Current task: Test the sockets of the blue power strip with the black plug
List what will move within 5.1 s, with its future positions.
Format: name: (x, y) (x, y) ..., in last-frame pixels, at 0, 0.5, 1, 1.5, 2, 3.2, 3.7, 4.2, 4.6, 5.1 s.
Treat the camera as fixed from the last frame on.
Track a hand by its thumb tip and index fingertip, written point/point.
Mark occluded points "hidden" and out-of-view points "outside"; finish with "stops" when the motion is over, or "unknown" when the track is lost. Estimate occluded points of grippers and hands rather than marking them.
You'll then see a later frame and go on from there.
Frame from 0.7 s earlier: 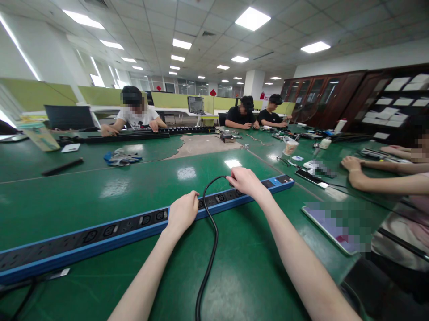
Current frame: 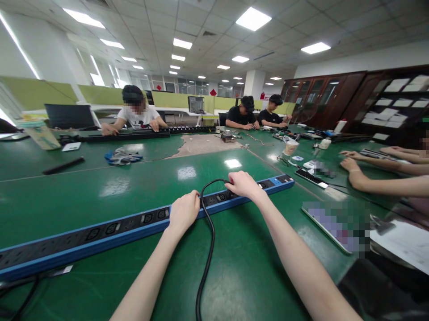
black plug with cord: (233, 185) (234, 183) (232, 184) (231, 185) (232, 185) (231, 186) (232, 186) (233, 184) (232, 183) (251, 157)
right hand: (228, 184)/(232, 184) (232, 182)/(235, 182) (228, 185)/(233, 184) (228, 186)/(233, 186) (228, 186)/(233, 187) (228, 185)/(233, 187) (228, 186)/(233, 189) (229, 185)/(234, 189) (228, 184)/(234, 190) (248, 152)/(254, 159)

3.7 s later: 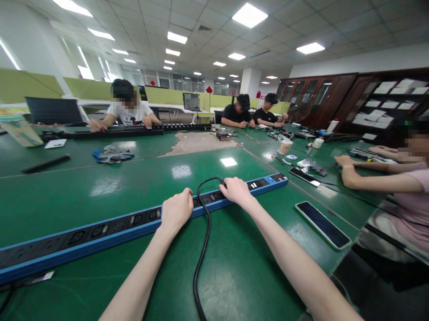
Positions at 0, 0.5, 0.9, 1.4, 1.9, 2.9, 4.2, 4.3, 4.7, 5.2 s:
black plug with cord: (226, 185) (227, 182) (226, 182) (245, 155) (248, 179) (251, 182) (247, 184) (247, 185) (253, 177) (277, 174)
left hand: (190, 194)/(190, 194) (191, 194)/(190, 195) (190, 194)/(190, 195) (189, 194)/(190, 194) (191, 194)/(191, 195) (233, 205)/(236, 196) (220, 203)/(217, 189) (220, 203)/(217, 189) (221, 203)/(217, 189) (233, 201)/(232, 186)
right hand: (221, 185)/(227, 187) (223, 183)/(228, 188) (222, 183)/(228, 188) (242, 150)/(249, 158) (245, 176)/(249, 180) (248, 184)/(248, 182) (244, 186)/(245, 184) (244, 186)/(245, 183) (252, 175)/(253, 173) (274, 173)/(276, 173)

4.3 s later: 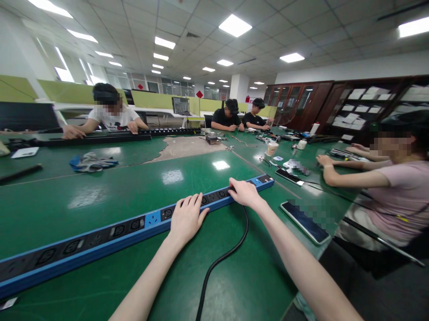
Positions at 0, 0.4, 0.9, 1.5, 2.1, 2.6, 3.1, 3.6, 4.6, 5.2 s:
black plug with cord: (234, 188) (238, 180) (262, 176) (256, 179) (256, 181) (256, 181) (256, 180) (256, 179) (257, 181) (261, 168)
left hand: (207, 208)/(204, 194) (207, 208)/(204, 194) (220, 206)/(219, 191) (228, 201)/(228, 187) stops
right hand: (230, 190)/(232, 187) (237, 179)/(238, 176) (259, 176)/(261, 175) (253, 182)/(255, 180) (253, 182)/(255, 181) (252, 181)/(255, 181) (254, 178)/(258, 183) (253, 180)/(256, 179) (252, 180)/(256, 180) (259, 166)/(263, 167)

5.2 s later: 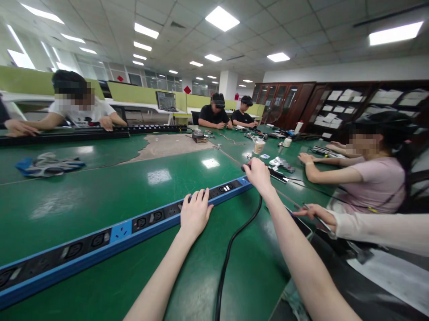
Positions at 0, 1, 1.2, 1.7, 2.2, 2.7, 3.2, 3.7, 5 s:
black plug with cord: (246, 168) (252, 176) (248, 177) stops
right hand: (245, 166)/(248, 167) (250, 174)/(253, 173) (245, 177)/(248, 176) (246, 179)/(250, 178) stops

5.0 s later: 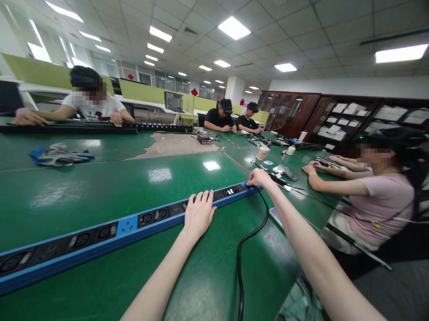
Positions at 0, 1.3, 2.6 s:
right hand: (248, 185)/(250, 182) (251, 176)/(255, 178) (254, 183)/(253, 179)

